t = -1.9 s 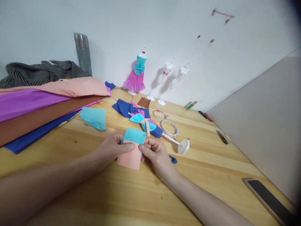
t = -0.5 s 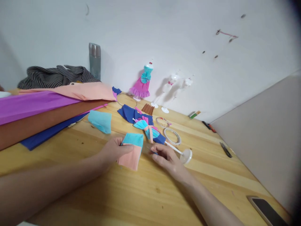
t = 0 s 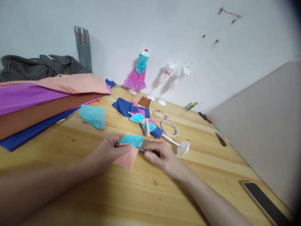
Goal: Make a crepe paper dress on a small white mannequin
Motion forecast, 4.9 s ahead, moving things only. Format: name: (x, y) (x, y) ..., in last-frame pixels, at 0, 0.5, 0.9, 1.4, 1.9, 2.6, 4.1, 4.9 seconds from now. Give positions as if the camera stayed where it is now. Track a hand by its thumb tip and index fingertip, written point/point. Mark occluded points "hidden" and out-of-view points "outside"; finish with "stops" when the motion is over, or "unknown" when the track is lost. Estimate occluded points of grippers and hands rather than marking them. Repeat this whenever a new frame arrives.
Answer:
peach and turquoise layered crepe paper: (128, 154) (128, 156) (128, 158) (128, 158) (128, 162) (128, 162) (128, 168) (127, 171)
blue thread snips: (147, 150) (147, 151) (146, 151) (147, 151) (148, 154) (146, 152) (145, 155) (148, 157)
small turquoise crepe paper piece: (133, 141) (134, 143) (134, 144) (134, 144) (136, 148) (135, 146) (137, 151) (136, 157)
left hand: (132, 147)/(119, 151) (131, 149)/(118, 152) (132, 149)/(118, 152) (131, 150)/(119, 154) (132, 152)/(119, 155) (131, 152)/(119, 155) (135, 158)/(120, 158) (138, 160)/(120, 160)
right hand: (143, 152)/(146, 162) (141, 154)/(146, 164) (141, 154)/(144, 164) (141, 154)/(143, 164) (139, 157)/(139, 161) (141, 155)/(136, 160) (137, 158)/(136, 165) (134, 159)/(141, 166)

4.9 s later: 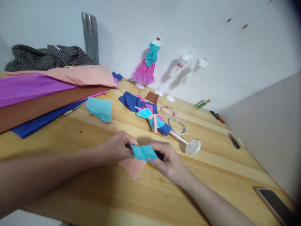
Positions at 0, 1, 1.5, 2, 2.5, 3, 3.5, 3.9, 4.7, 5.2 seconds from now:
peach and turquoise layered crepe paper: (134, 166) (134, 166) (133, 166) (132, 168) (134, 162) (130, 144) (134, 164) (134, 164) (139, 152) (143, 146)
blue thread snips: (158, 154) (156, 154) (158, 155) (156, 155) (152, 147) (146, 151) (164, 149) (160, 151) (163, 146) (167, 144)
small turquoise crepe paper piece: (144, 153) (144, 152) (145, 152) (144, 154) (143, 132) stops
left hand: (146, 155)/(127, 154) (146, 155)/(126, 152) (146, 155)/(127, 151) (145, 156)/(126, 152) (141, 152)/(126, 149) (136, 133)/(128, 138) (141, 154)/(128, 153) (142, 153)/(129, 154) (138, 152)/(133, 153) (147, 150)/(144, 154)
right hand: (142, 155)/(148, 162) (140, 155)/(148, 163) (142, 155)/(150, 161) (141, 155)/(148, 163) (152, 138)/(150, 152) (150, 153)/(143, 151) (147, 153)/(148, 150) (141, 154)/(151, 159) (144, 149)/(152, 150) (149, 143)/(155, 148)

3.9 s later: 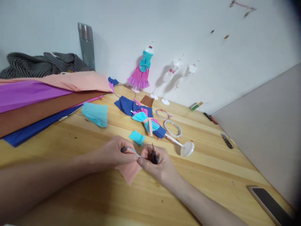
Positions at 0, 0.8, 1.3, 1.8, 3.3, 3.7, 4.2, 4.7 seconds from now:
peach and turquoise layered crepe paper: (129, 169) (134, 156) (138, 150) (135, 158) (148, 135) (147, 125) stops
blue thread snips: (154, 154) (157, 149) (161, 147) (159, 149) (176, 132) (173, 121) (165, 127) (163, 128)
left hand: (137, 157)/(124, 159) (133, 156)/(128, 157) (141, 154)/(139, 158) (139, 152)/(131, 159) (158, 133)/(155, 132) (155, 125)/(151, 122) (152, 126)/(150, 126) (153, 127)/(151, 127)
right hand: (136, 158)/(146, 162) (139, 153)/(146, 154) (143, 147)/(150, 151) (141, 149)/(146, 152) (153, 131)/(160, 135) (165, 125)/(167, 123) (162, 133)/(159, 135) (161, 130)/(160, 140)

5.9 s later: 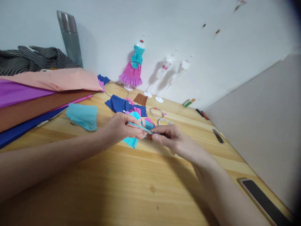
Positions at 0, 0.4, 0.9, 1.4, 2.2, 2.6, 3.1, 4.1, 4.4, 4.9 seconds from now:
left hand: (146, 135)/(144, 133) (145, 134)/(143, 133) (146, 139)/(146, 140) (148, 139)/(146, 140) (146, 141)/(145, 139) (147, 137)/(145, 138) (147, 139)/(148, 120) (138, 132)/(146, 115) unknown
right hand: (149, 136)/(151, 145) (150, 136)/(152, 146) (147, 138)/(150, 140) (145, 139)/(153, 140) (150, 142)/(152, 143) (152, 137)/(151, 134) (151, 130)/(150, 133) (150, 139)/(157, 144) (148, 138)/(155, 144) (146, 138)/(153, 144)

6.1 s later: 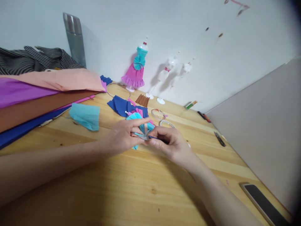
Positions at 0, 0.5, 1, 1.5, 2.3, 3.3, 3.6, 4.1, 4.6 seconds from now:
peach and turquoise layered crepe paper: (140, 137) (139, 136) (140, 136) (138, 135) (138, 138) (138, 138) (137, 137) (134, 125) (140, 131)
blue thread snips: (151, 137) (149, 136) (150, 137) (154, 138) (149, 140) (149, 139) (149, 139) (167, 132) (159, 131)
left hand: (145, 139)/(151, 119) (145, 140)/(150, 118) (145, 140)/(151, 118) (143, 136)/(151, 119) (141, 138)/(152, 122) (140, 139)/(152, 122) (141, 139)/(153, 122) (140, 122)/(136, 110) (146, 135)/(144, 115)
right hand: (146, 140)/(151, 146) (146, 139)/(150, 145) (147, 139)/(150, 144) (150, 139)/(156, 146) (144, 142)/(149, 147) (144, 141)/(149, 147) (144, 140)/(149, 146) (149, 132)/(151, 132) (142, 135)/(146, 138)

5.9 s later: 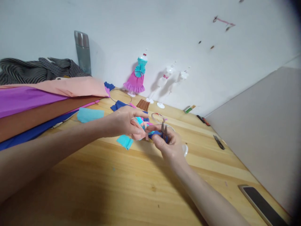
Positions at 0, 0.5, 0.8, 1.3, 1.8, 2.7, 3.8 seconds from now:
peach and turquoise layered crepe paper: (138, 129) (138, 138) (141, 133) (143, 141) (144, 141) (146, 136) (142, 132)
blue thread snips: (164, 131) (155, 133) (157, 130) (161, 132) (157, 135) (160, 129) (159, 130)
left hand: (144, 135)/(149, 117) (139, 143)/(150, 130) (137, 136)/(134, 137) (133, 138)/(130, 135) (136, 139)/(130, 136) (146, 139)/(142, 138) (146, 134)/(141, 131)
right hand: (149, 134)/(147, 131) (146, 137)/(153, 141) (149, 135)/(154, 138) (144, 139)/(149, 138) (143, 142)/(142, 121) (149, 132)/(151, 133) (149, 131)/(151, 134)

